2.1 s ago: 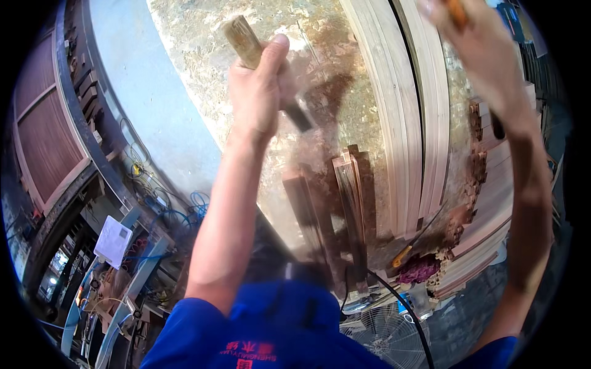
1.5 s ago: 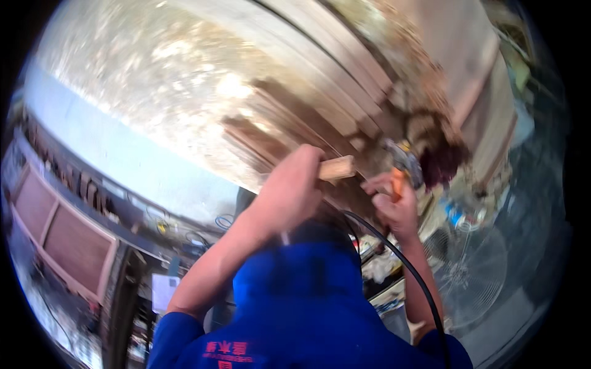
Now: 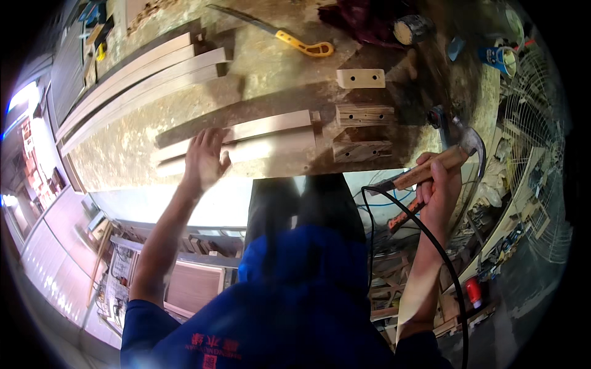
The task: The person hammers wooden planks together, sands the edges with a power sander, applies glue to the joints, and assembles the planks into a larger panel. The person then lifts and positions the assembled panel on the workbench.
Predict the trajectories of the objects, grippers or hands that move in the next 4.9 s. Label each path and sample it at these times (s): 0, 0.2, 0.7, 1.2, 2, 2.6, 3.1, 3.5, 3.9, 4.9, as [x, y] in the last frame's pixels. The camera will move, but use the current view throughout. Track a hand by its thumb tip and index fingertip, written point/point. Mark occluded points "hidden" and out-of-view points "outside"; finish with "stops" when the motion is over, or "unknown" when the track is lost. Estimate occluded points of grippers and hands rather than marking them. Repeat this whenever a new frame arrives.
claw hammer with orange handle: [443, 177] [438, 158] [408, 115] [422, 145] [401, 102] [415, 122] [413, 126] [411, 126] [380, 77] [123, 125]
wooden-handled chisel: [417, 174] [414, 157] [391, 126] [403, 156] [384, 121] [397, 139] [394, 141] [392, 144] [371, 111] [137, 136]
grooved wooden plank: [245, 152] [245, 152] [241, 143] [138, 128] [220, 144] [245, 136] [243, 124] stops
grooved wooden plank: [238, 133] [223, 126] [226, 130] [147, 134] [217, 159] [222, 159] [226, 163] [232, 165] [235, 161] [171, 184]
left hand: [229, 157]/[225, 129] [241, 152]/[233, 126] [236, 149]/[231, 113] [142, 125]/[131, 127] [236, 143]/[222, 124] [272, 135]/[269, 123] [240, 169]/[238, 151] [242, 167]/[241, 154] [271, 156]/[270, 147] [186, 180]/[169, 167]
right hand: [437, 163]/[435, 156] [436, 142]/[435, 128] [384, 118]/[392, 107] [400, 146]/[405, 136] [378, 112]/[382, 101] [390, 131]/[397, 118] [388, 131]/[394, 118] [386, 134]/[392, 121] [357, 97]/[364, 76] [137, 136]/[138, 133]

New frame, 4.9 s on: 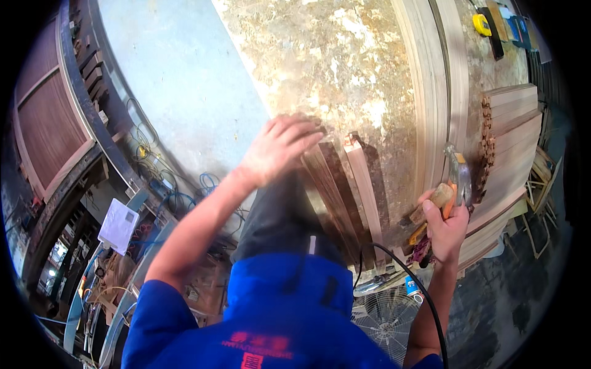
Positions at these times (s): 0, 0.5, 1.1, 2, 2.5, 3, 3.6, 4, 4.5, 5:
claw hammer with orange handle: [450, 201] [451, 220] [450, 226] [441, 237] [446, 234] [449, 227] [455, 223] [450, 229] [458, 154] [406, 29]
wooden-handled chisel: [428, 207] [428, 224] [426, 233] [421, 239] [424, 239] [428, 231] [435, 227] [434, 232] [424, 169] [351, 79]
grooved wooden plank: [365, 194] [365, 194] [365, 194] [365, 194] [373, 185] [385, 179] [363, 172] [362, 191] [371, 192] [371, 192]
grooved wooden plank: [328, 189] [343, 209] [338, 205] [328, 202] [329, 197] stops
left hand: [299, 159]/[320, 137] [316, 167]/[319, 144] [349, 225]/[357, 217] [334, 221]/[339, 218] [383, 204]/[386, 197] [396, 205]/[392, 200] [379, 196]/[381, 194] [365, 211]/[374, 208] [433, 199]/[432, 173] [368, 73]/[367, 95]
right hand: [427, 203]/[428, 198] [431, 216]/[431, 214] [431, 222]/[433, 215] [424, 234]/[428, 226] [429, 230]/[431, 226] [432, 224]/[433, 219] [436, 222]/[440, 212] [432, 229]/[437, 219] [440, 153]/[432, 145] [405, 44]/[415, 39]

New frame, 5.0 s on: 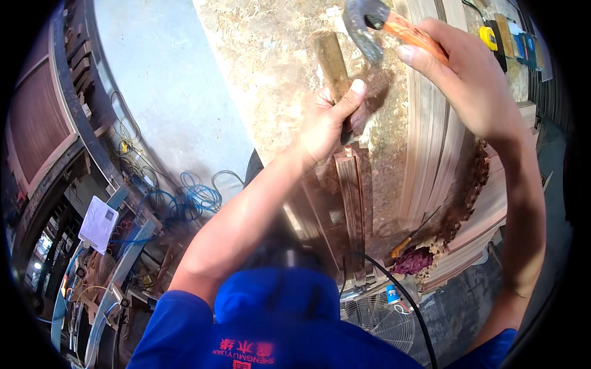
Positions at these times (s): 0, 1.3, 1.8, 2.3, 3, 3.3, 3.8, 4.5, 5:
claw hammer with orange handle: [411, 35] [388, 25] outside [383, 36] [496, 70] outside [375, 49] [320, 1] outside
wooden-handled chisel: [339, 88] [342, 89] [338, 87] [345, 94] [350, 98] [350, 105] [276, 104] [274, 102] [268, 103]
left hand: [360, 83]/[357, 107] [359, 78]/[352, 107] [355, 77]/[350, 104] [365, 83]/[357, 111] [376, 98]/[370, 108] [377, 99]/[371, 111] [295, 100]/[288, 123] [289, 105]/[283, 119] [280, 103]/[274, 121]
right hand: [408, 52]/[420, 47] [413, 46]/[451, 68] [399, 12]/[408, 24] [405, 9]/[406, 13] [394, 3]/outside outside [384, 67]/[404, 69] [310, 30]/[335, 38] [307, 24]/[330, 29]

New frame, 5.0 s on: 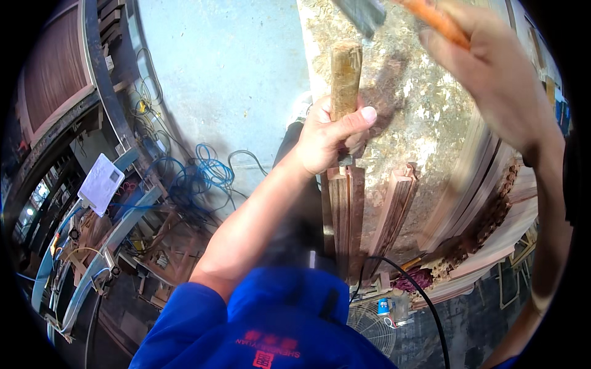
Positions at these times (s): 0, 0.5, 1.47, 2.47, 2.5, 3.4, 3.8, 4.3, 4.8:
claw hammer with orange handle: [432, 18] [447, 13] [444, 100] [393, 253] [399, 261] [370, 299] [364, 298] stops
wooden-handled chisel: [344, 101] [347, 107] [346, 111] [370, 241] [373, 251] [381, 294] [377, 292] [377, 292] hidden
grooved wooden plank: [341, 217] [341, 217] [341, 217] [341, 217] [341, 217] [313, 190] [311, 165] [339, 156] [339, 156]
left hand: [371, 109]/[357, 126] [375, 116]/[361, 131] [370, 118]/[358, 128] [338, 224]/[344, 214] [337, 229]/[346, 222] [337, 151]/[327, 133] [334, 93]/[322, 86] [206, 184]/[207, 172] [267, 260]/[266, 253]
right hand: [434, 47]/[448, 59] [436, 50]/[438, 49] [415, 113]/[419, 127] [370, 245]/[380, 234] [376, 252]/[387, 240] [366, 293]/[364, 293] [355, 298]/[358, 300] [263, 275]/[261, 276] [266, 255]/[261, 251]

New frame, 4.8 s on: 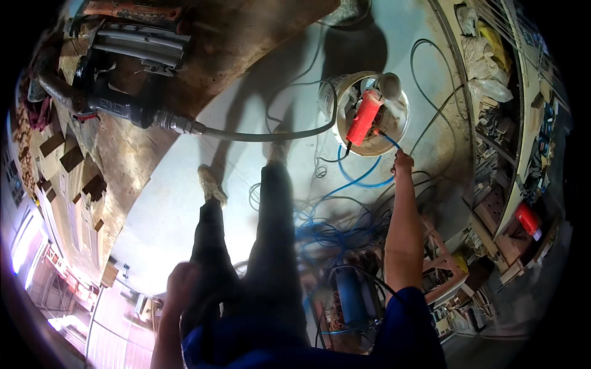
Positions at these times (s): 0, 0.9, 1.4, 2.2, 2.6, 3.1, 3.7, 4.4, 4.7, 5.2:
grooved wooden plank: [122, 218] [122, 218] [134, 220] [118, 233] [115, 234] [110, 237] [103, 235] [101, 245] [97, 246] [87, 261]
round power sander: [371, 109] [268, 214] [155, 274] [124, 232] [127, 232] [126, 228] [118, 226] [111, 230] [112, 225] [122, 256]
left hand: [194, 271]/[194, 267] [299, 328]/[287, 308] [116, 237]/[100, 218] [111, 249]/[101, 238] [110, 247]/[102, 237] [108, 248]/[99, 236] [106, 237]/[96, 220] [111, 246]/[98, 227] [109, 244]/[99, 226] [96, 249]/[88, 238]
right hand: [396, 146]/[393, 156] [282, 220]/[276, 207] [148, 292]/[147, 257] [119, 255]/[93, 241] [128, 255]/[100, 243] [123, 255]/[97, 240] [114, 251]/[87, 240] [109, 253]/[82, 239] [114, 250]/[85, 241] [124, 269]/[98, 252]

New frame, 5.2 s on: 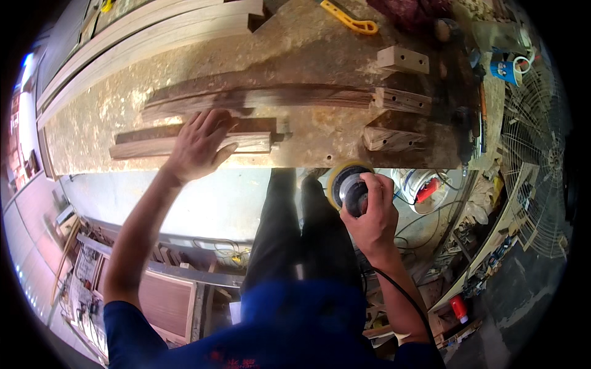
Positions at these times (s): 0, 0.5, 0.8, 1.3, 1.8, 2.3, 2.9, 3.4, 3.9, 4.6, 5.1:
grooved wooden plank: [259, 98] [262, 99] [278, 86] [278, 87] [278, 83] [279, 79] [153, 26] [210, 104] [229, 79] [308, 102] [298, 111]
round power sander: [352, 189] [400, 191] [434, 149] [417, 115] [432, 126] [418, 114] [429, 163] [375, 215] [326, 218] [346, 245] [366, 230]
left hand: [237, 145]/[233, 120] [310, 120]/[311, 85] [334, 104]/[324, 84] [334, 110]/[338, 73] [333, 115]/[331, 82] [341, 111]/[333, 81] outside [145, 60]/[141, 67] [227, 91]/[234, 56] [305, 123]/[350, 130] [303, 153]/[326, 134]
right hand: [351, 203]/[366, 172] [395, 204]/[417, 177] [429, 165]/[452, 137] [408, 138]/[427, 99] [429, 142]/[450, 111] [413, 139]/[433, 101] [426, 177]/[448, 150] [372, 225]/[395, 202] [320, 230]/[348, 210] [337, 250]/[363, 242] [361, 236]/[383, 224]

